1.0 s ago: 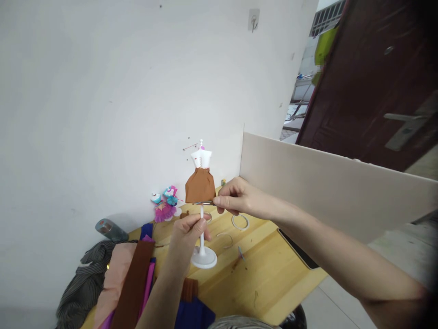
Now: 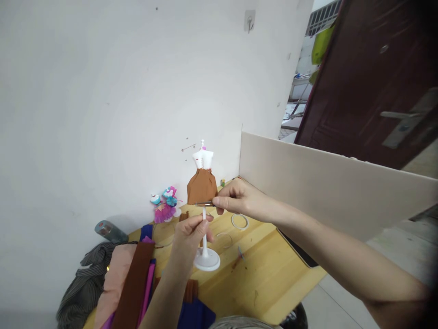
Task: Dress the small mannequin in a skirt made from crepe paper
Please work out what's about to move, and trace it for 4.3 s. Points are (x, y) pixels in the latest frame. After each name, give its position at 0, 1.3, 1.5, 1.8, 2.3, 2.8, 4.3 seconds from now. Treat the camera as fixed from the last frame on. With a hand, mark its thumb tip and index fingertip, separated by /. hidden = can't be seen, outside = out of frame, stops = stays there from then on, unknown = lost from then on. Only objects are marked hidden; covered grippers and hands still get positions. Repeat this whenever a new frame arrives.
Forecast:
small white mannequin with brown skirt: (203, 192) (202, 190) (204, 190) (204, 191) (204, 190) (204, 191) (179, 196)
blue-handled thread snips: (210, 204) (217, 202) (214, 202) (213, 202) (213, 200) (213, 202) (228, 222)
left hand: (209, 219)/(214, 220) (211, 217)/(216, 219) (211, 217)/(218, 220) (213, 217)/(219, 221) (213, 218)/(218, 221) (213, 218)/(218, 220) (189, 214)/(193, 211)
right hand: (210, 202)/(224, 217) (220, 208)/(215, 194) (219, 208)/(213, 195) (216, 207)/(210, 194) (215, 205)/(214, 195) (214, 207)/(213, 196) (227, 225)/(235, 225)

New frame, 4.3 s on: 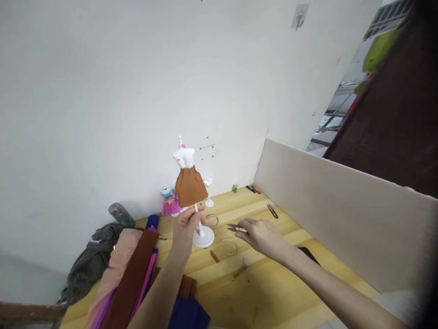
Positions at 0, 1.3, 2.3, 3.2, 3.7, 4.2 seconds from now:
small white mannequin with brown skirt: (192, 191) (202, 201) (208, 201) (199, 202) (202, 211) (210, 213)
blue-handled thread snips: (236, 228) (228, 206) (223, 200) (238, 215) (234, 228) (228, 218)
left hand: (199, 211)/(203, 209) (208, 223)/(209, 229) (210, 226)/(211, 236) (204, 223)/(204, 228) (208, 225)/(203, 221) (217, 229)/(209, 233)
right hand: (236, 230)/(243, 232) (212, 211)/(225, 222) (207, 204)/(213, 179) (222, 212)/(220, 199) (218, 225)/(216, 217) (228, 208)/(227, 225)

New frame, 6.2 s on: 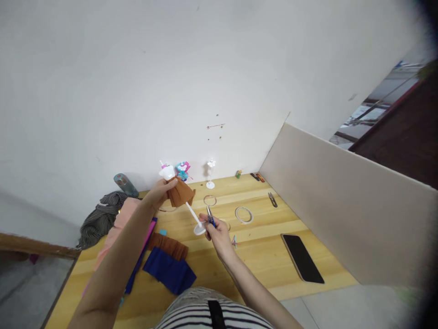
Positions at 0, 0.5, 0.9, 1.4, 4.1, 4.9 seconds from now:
small white mannequin with brown skirt: (181, 195) (169, 211) (171, 214) (182, 218) (177, 205) (174, 209)
blue-handled thread snips: (211, 218) (198, 230) (200, 234) (203, 228) (220, 276) (204, 268)
dark blue crepe paper strip: (170, 271) (170, 271) (170, 271) (170, 271) (170, 271) (158, 279)
left hand: (178, 180)/(181, 181) (167, 200)/(165, 199) (172, 210)/(171, 205) (186, 215)/(184, 209) (166, 208)/(164, 203) (164, 276)/(167, 277)
right hand: (204, 222)/(198, 218) (195, 234)/(188, 231) (197, 238)/(190, 233) (195, 230)/(195, 232) (215, 282)/(217, 284) (196, 274)/(198, 276)

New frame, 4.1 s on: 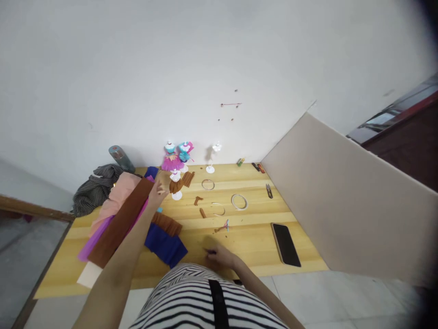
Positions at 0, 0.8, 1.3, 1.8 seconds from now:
blue-handled thread snips: (211, 251) (197, 244) (196, 229) (203, 223)
dark blue crepe paper strip: (166, 245) (160, 252) (179, 243) (177, 237)
left hand: (164, 186)/(162, 181) (158, 247)/(160, 248) (174, 234)/(179, 240) (170, 230)/(168, 238)
right hand: (206, 256)/(208, 258) (189, 248)/(190, 250) (187, 234)/(185, 232) (193, 225)/(197, 229)

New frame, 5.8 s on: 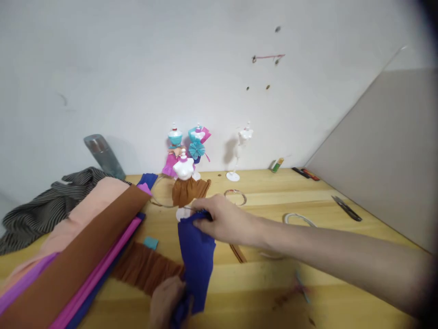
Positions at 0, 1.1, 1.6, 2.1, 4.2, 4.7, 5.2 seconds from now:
blue-handled thread snips: hidden (293, 285) (327, 273) (274, 263) outside (283, 253) (256, 258)
dark blue crepe paper strip: (196, 260) (197, 291) (183, 291) (139, 295) hidden hidden outside
L-shaped brown paper scrap: (219, 227) (219, 227) (219, 227) (219, 227) (219, 227) (251, 262) hidden
pink and blue paper scraps: (300, 287) (300, 287) (300, 287) (300, 287) (300, 287) (271, 258) hidden
curled white tape backing strip: (262, 242) (262, 242) (262, 242) (262, 242) (262, 242) (262, 242) (242, 232)
left hand: (187, 299)/(190, 288) (148, 286)/(146, 263) (113, 302)/(123, 265) (66, 313)/(84, 279) unknown
right hand: (199, 221)/(193, 226) (261, 289)/(268, 283) (283, 277)/(286, 261) (235, 277)/(253, 257) outside (284, 276)/(266, 242) (251, 271)/(254, 269)

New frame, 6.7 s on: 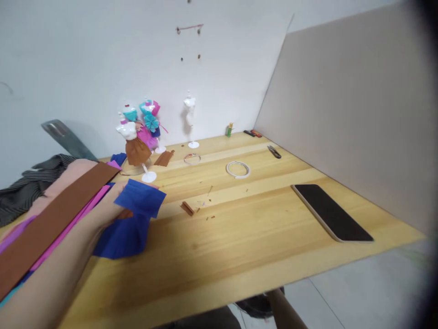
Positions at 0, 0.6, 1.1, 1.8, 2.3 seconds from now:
dark blue crepe paper strip: (133, 218) (114, 213) (124, 244) (110, 253) (107, 257)
left hand: (148, 193)/(149, 190) (128, 180)/(128, 181) (164, 226)/(174, 227) (146, 255)/(163, 257) (139, 263)/(149, 268)

